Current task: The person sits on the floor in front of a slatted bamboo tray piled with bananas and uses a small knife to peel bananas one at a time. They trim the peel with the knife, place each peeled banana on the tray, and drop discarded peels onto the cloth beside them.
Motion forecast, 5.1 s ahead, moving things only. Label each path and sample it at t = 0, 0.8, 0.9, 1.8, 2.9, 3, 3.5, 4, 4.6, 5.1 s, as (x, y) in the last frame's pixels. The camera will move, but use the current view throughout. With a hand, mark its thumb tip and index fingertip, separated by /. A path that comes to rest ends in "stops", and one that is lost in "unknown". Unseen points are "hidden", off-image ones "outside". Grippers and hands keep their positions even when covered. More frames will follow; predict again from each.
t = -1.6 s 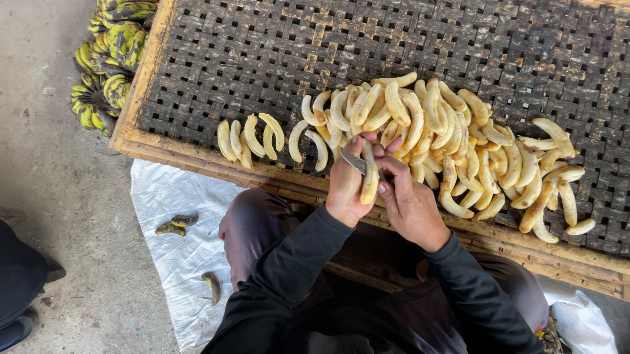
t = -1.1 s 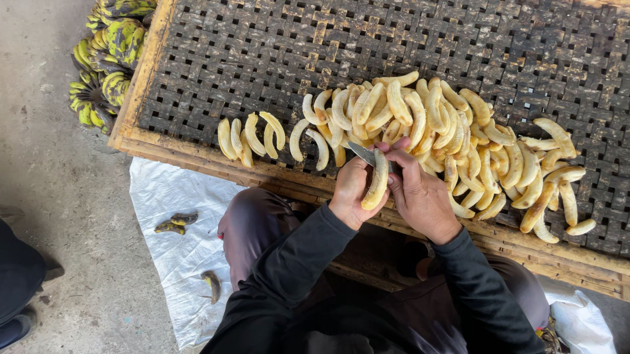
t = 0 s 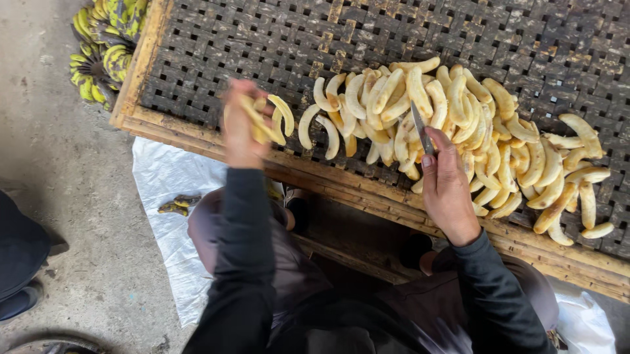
small knife: (422, 133) (422, 136) (416, 136) (370, 175) (373, 151) (374, 150) (367, 147) (399, 131) (416, 132) (417, 138)
peeled banana: (258, 120) (213, 116) stops
peeled banana: (305, 125) (309, 115) (309, 113) (360, 133) (385, 171) (386, 171) (376, 175) (325, 164) (298, 136) (276, 113)
left hand: (238, 85)/(251, 93) (303, 116)/(301, 107) (307, 114)/(305, 101) (332, 108)/(348, 101) (370, 128)/(387, 136) (373, 131)/(389, 139) (374, 144)/(383, 145) (326, 117)/(339, 127) (301, 86)/(291, 86) (327, 72)/(310, 75)
right hand: (424, 157)/(429, 130) (425, 163)/(432, 134) (421, 165)/(426, 138) (378, 192)/(376, 161) (390, 176)/(397, 152) (391, 175)/(398, 152) (384, 172)/(388, 154) (409, 163)/(407, 133) (420, 162)/(422, 132) (420, 166)/(425, 135)

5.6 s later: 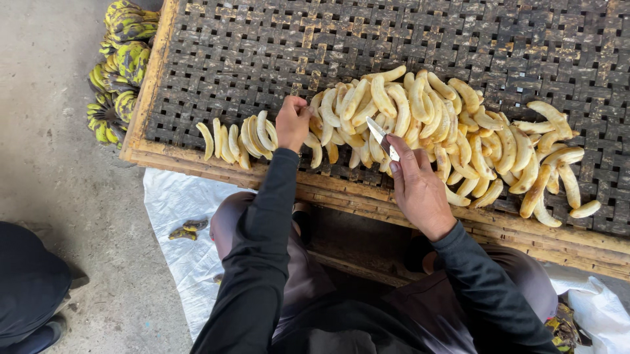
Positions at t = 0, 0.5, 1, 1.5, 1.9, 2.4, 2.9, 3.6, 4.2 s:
small knife: (384, 141) (362, 166) (363, 166) (350, 174) (348, 158) (355, 155) (359, 153) (376, 142) (384, 141)
peeled banana: (303, 111) (334, 138) (336, 140) (332, 146) (349, 161) (358, 175) (343, 182) (211, 148) (194, 139)
left hand: (311, 103)/(302, 100) (315, 105)/(318, 94) (323, 109)/(332, 105) (315, 118)/(331, 115) (335, 125)/(351, 127) (364, 143)/(367, 145) (337, 151)/(360, 152) (214, 110)/(203, 107) (328, 156)/(313, 119)
right hand: (394, 165)/(394, 136) (369, 174)/(357, 151) (372, 179)/(359, 153) (360, 185)/(357, 155) (363, 176)/(365, 151) (372, 172)/(378, 151) (381, 176)/(357, 151) (388, 166)/(383, 137) (395, 166)/(395, 136)

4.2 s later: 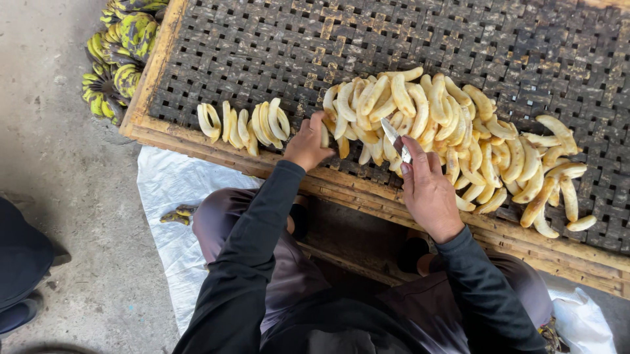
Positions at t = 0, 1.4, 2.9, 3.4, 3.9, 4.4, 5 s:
small knife: (397, 141) (354, 184) (352, 174) (360, 173) (363, 165) (361, 150) (393, 134)
peeled banana: (324, 136) (345, 139) (362, 167) (369, 177) (368, 180) (367, 179) (283, 136)
left hand: (332, 152)/(321, 113) (319, 117)/(330, 108) (349, 130)/(364, 136) (363, 142)/(375, 149) (369, 147)/(375, 154) (362, 150)/(377, 150) (285, 114)/(286, 115)
right hand: (404, 167)/(408, 136) (360, 199)/(358, 168) (371, 191)/(373, 166) (376, 189)/(383, 166) (378, 186)/(389, 166) (382, 182)/(380, 156) (416, 171)/(406, 135)

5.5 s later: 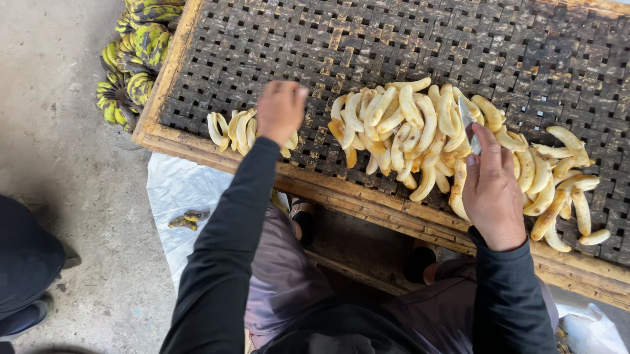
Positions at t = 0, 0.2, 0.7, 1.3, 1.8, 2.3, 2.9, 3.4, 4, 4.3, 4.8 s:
small knife: (470, 126) (470, 125) (414, 159) (385, 171) (381, 172) (379, 154) (389, 148) (370, 156) (406, 144) (415, 142) (413, 142)
peeled banana: (351, 112) (356, 108) (365, 103) (385, 124) (381, 127) (393, 151) (398, 167) (366, 185) (272, 135) (284, 144) (284, 144)
left hand: (303, 92)/(295, 93) (357, 95)/(344, 98) (348, 87)/(354, 76) (357, 101)/(368, 98) (353, 106)/(365, 107) (370, 118)/(384, 125) (392, 141)/(397, 144) (355, 158)/(380, 159) (305, 125)/(296, 120) (340, 96)/(324, 102) (346, 103)/(325, 89)
right hand: (470, 159)/(479, 126) (469, 154)/(480, 123) (415, 173)/(409, 148) (387, 188)/(387, 153) (387, 188)/(386, 159) (394, 180)/(400, 153) (403, 172)/(410, 152) (398, 186)/(379, 155) (416, 175)/(418, 142) (423, 171)/(427, 138) (421, 171)/(427, 139)

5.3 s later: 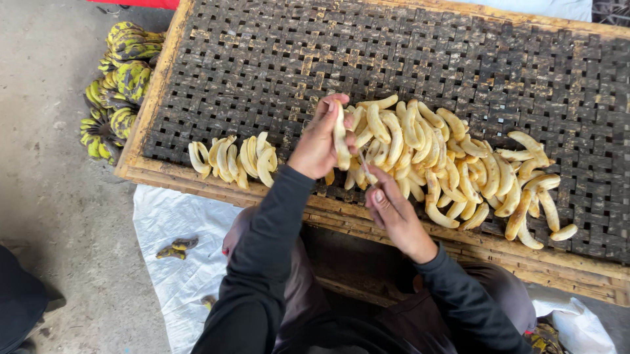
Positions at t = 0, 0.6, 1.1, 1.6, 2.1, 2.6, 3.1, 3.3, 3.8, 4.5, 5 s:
small knife: (367, 172) (360, 188) (355, 173) (364, 165) (366, 162) (372, 159) (383, 159) (385, 160) (366, 176) (348, 198) (348, 193)
peeled banana: (341, 136) (340, 149) (351, 164) (362, 181) (362, 189) (307, 201) (280, 171) stops
peeled banana: (324, 147) (324, 147) (324, 147) (324, 147) (324, 147) (324, 147) (324, 147) (316, 141) (310, 150) (328, 156) (337, 164)
left hand: (333, 106)/(344, 100) (324, 120)/(336, 117) (338, 129)/(351, 132) (365, 146)/(376, 152) (374, 158)/(385, 159) (321, 171)/(328, 172) (338, 162)/(326, 132) (323, 155)/(320, 131) (292, 129)/(310, 114) (310, 135)/(325, 126) (318, 141)/(335, 140)
right hand: (377, 193)/(369, 168) (364, 203)/(365, 172) (370, 195)/(374, 166) (379, 187)/(384, 162) (384, 185)/(387, 166) (395, 187)/(384, 159) (395, 186)/(395, 156) (397, 186)/(397, 157) (373, 196)/(369, 173) (354, 213)/(350, 184) (358, 207)/(357, 182)

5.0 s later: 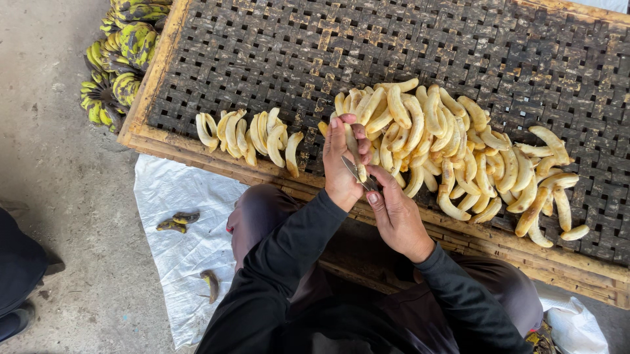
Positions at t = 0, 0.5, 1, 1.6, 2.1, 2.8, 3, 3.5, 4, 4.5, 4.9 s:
small knife: (359, 178) (359, 164) (375, 153) (398, 144) (427, 135) (429, 134) (426, 134) (380, 162) (372, 170) (368, 165) (370, 149)
peeled banana: (353, 148) (369, 171) (377, 181) (322, 179) (312, 168) (298, 153) stops
peeled banana: hidden hidden hidden hidden hidden (369, 105) (367, 106) (345, 115) (360, 132) (369, 142) (380, 162)
left hand: (333, 122)/(350, 122) (361, 135)/(373, 144) (381, 153)/(395, 151) (335, 148)/(335, 148) (355, 99)/(349, 93) (377, 111)/(372, 95) (372, 110)/(371, 93) (331, 89)/(339, 83) (339, 100)/(354, 99) (351, 109)/(366, 110) (369, 124)/(383, 133)
right hand: (369, 194)/(370, 168) (376, 187)/(380, 161) (387, 176)/(395, 158) (410, 173)/(410, 142) (431, 163)/(440, 133) (429, 160)/(441, 132) (426, 162)/(438, 132) (385, 180)/(381, 153) (376, 188)/(374, 155) (377, 183)/(380, 153) (385, 174)/(392, 149)

